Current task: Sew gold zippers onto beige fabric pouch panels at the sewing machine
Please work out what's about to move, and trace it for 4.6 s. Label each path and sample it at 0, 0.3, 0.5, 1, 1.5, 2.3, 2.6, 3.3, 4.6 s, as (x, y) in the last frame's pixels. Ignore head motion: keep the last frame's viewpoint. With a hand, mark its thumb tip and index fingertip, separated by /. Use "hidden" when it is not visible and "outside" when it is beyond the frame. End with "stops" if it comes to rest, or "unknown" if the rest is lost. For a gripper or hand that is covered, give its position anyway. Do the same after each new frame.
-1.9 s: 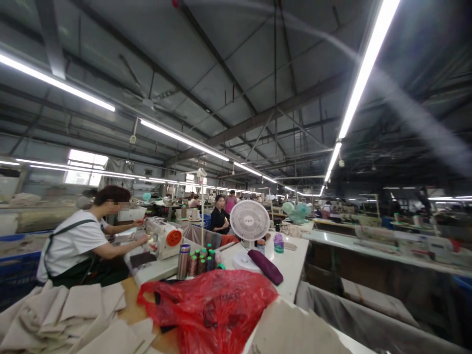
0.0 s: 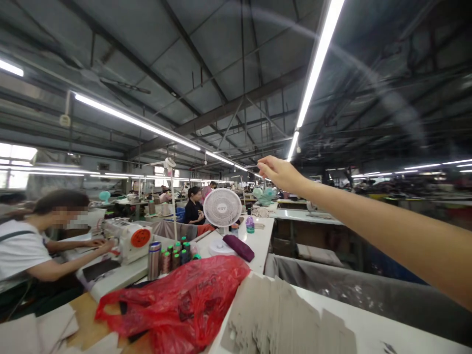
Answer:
right hand: (258, 166)/(258, 166) (289, 192)/(283, 185) outside/(451, 303) unknown

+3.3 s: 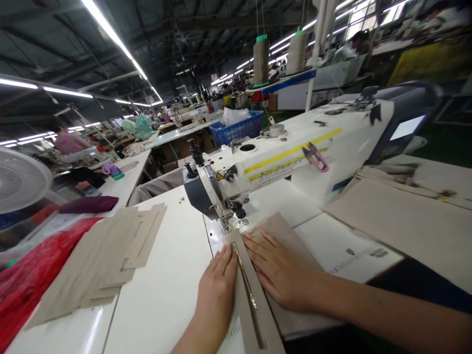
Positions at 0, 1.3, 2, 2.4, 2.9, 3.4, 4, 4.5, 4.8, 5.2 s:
beige pouch panel with gold zipper: (284, 275) (280, 247) (267, 237) (266, 232) (267, 230) (269, 233) (267, 236) (264, 232) stops
beige slotted zipper facing strip: (249, 293) (234, 277) (242, 261) (242, 259) (244, 257) (242, 258) (240, 254) (240, 250) (240, 247) (236, 241)
left hand: (228, 268)/(240, 252) (227, 268)/(235, 250) (226, 247)/(235, 235) (229, 249)/(233, 237) (227, 248)/(232, 236) (227, 244)/(233, 235) (224, 240)/(234, 232) (227, 241)/(235, 233) (226, 241)/(234, 234) (224, 243)/(233, 236)
right hand: (256, 275)/(238, 248) (249, 269)/(237, 241) (246, 253)/(228, 232) (246, 253)/(228, 233) (244, 251)/(226, 231) (245, 252)/(229, 231) (240, 244)/(225, 228) (240, 241)/(228, 232) (237, 234)/(230, 231) (252, 276)/(241, 270)

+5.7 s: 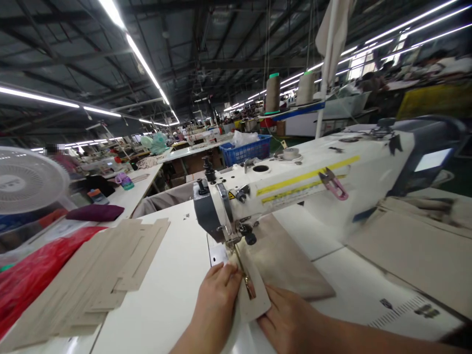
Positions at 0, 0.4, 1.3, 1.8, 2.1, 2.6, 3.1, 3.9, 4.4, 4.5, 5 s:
beige pouch panel with gold zipper: (279, 263) (271, 250) (269, 246) (270, 243) (272, 248) (268, 247) (272, 243) (269, 234) stops
beige slotted zipper facing strip: (243, 267) (240, 254) (236, 250) (238, 253) (240, 255) (238, 257) (241, 261) (240, 251) (236, 254) stops
left hand: (238, 280)/(246, 274) (236, 265)/(240, 262) (241, 286)/(249, 276) (248, 288)/(250, 295) (248, 289)/(249, 297) (241, 297)/(241, 286) (236, 285)/(246, 280) (234, 264)/(241, 259) (233, 262)/(239, 262) (232, 260)/(238, 262) (230, 259)/(237, 261)
right hand: (261, 315)/(248, 313) (250, 291)/(244, 292) (246, 255)/(245, 260) (243, 255)/(248, 254) unknown

